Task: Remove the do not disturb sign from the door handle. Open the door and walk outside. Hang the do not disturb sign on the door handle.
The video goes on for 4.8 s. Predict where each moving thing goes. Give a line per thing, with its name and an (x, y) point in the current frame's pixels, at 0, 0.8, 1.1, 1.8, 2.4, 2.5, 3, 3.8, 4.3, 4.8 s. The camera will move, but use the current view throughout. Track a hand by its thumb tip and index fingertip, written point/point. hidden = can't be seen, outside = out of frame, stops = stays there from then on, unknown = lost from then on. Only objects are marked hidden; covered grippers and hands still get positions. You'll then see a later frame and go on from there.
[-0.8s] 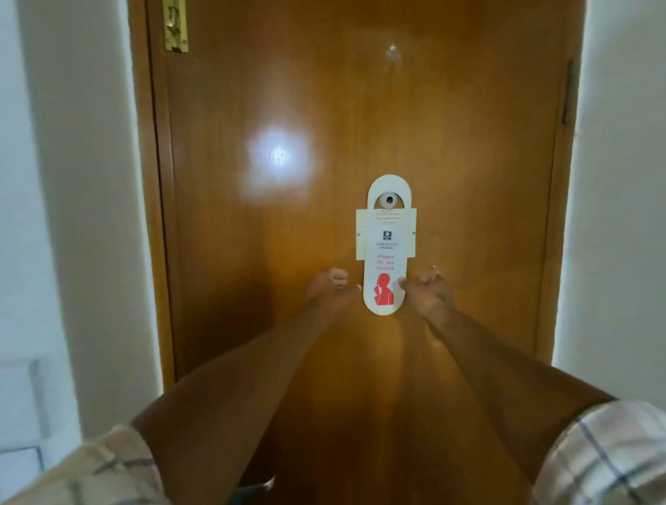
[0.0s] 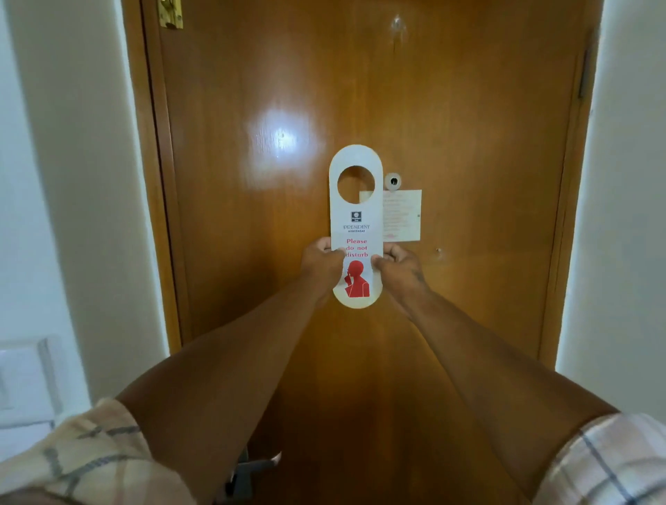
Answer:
white do not disturb sign: (356, 227) outside outside outside hidden hidden hidden outside hidden hidden
brown wooden room door: (369, 318) (369, 318) (364, 331) (353, 381) outside outside outside hidden hidden hidden
left hand: (347, 249)/(344, 245) outside outside outside unknown
right hand: (373, 255)/(369, 248) (280, 453)/(278, 420) (235, 478)/(241, 477) outside unknown

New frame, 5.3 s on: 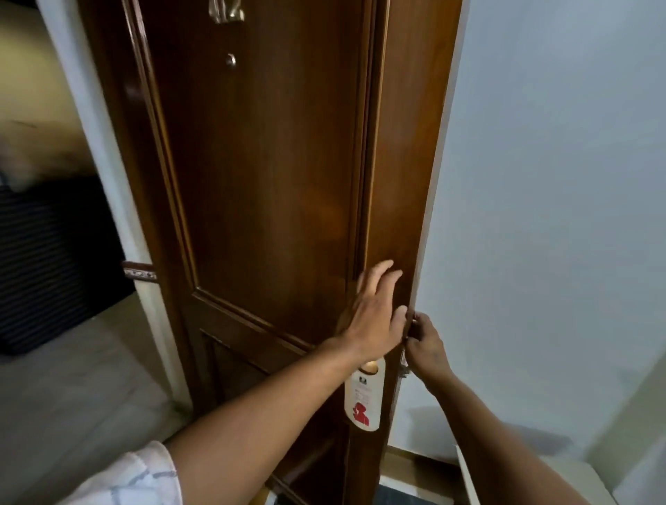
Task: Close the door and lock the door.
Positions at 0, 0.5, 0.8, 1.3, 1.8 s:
brown wooden room door: (281, 224) (202, 252) (55, 271) outside outside
left hand: (404, 306)/(398, 267) (265, 365)/(193, 309) outside outside outside
right hand: (402, 331)/(402, 317) (281, 404)/(269, 404) outside outside outside

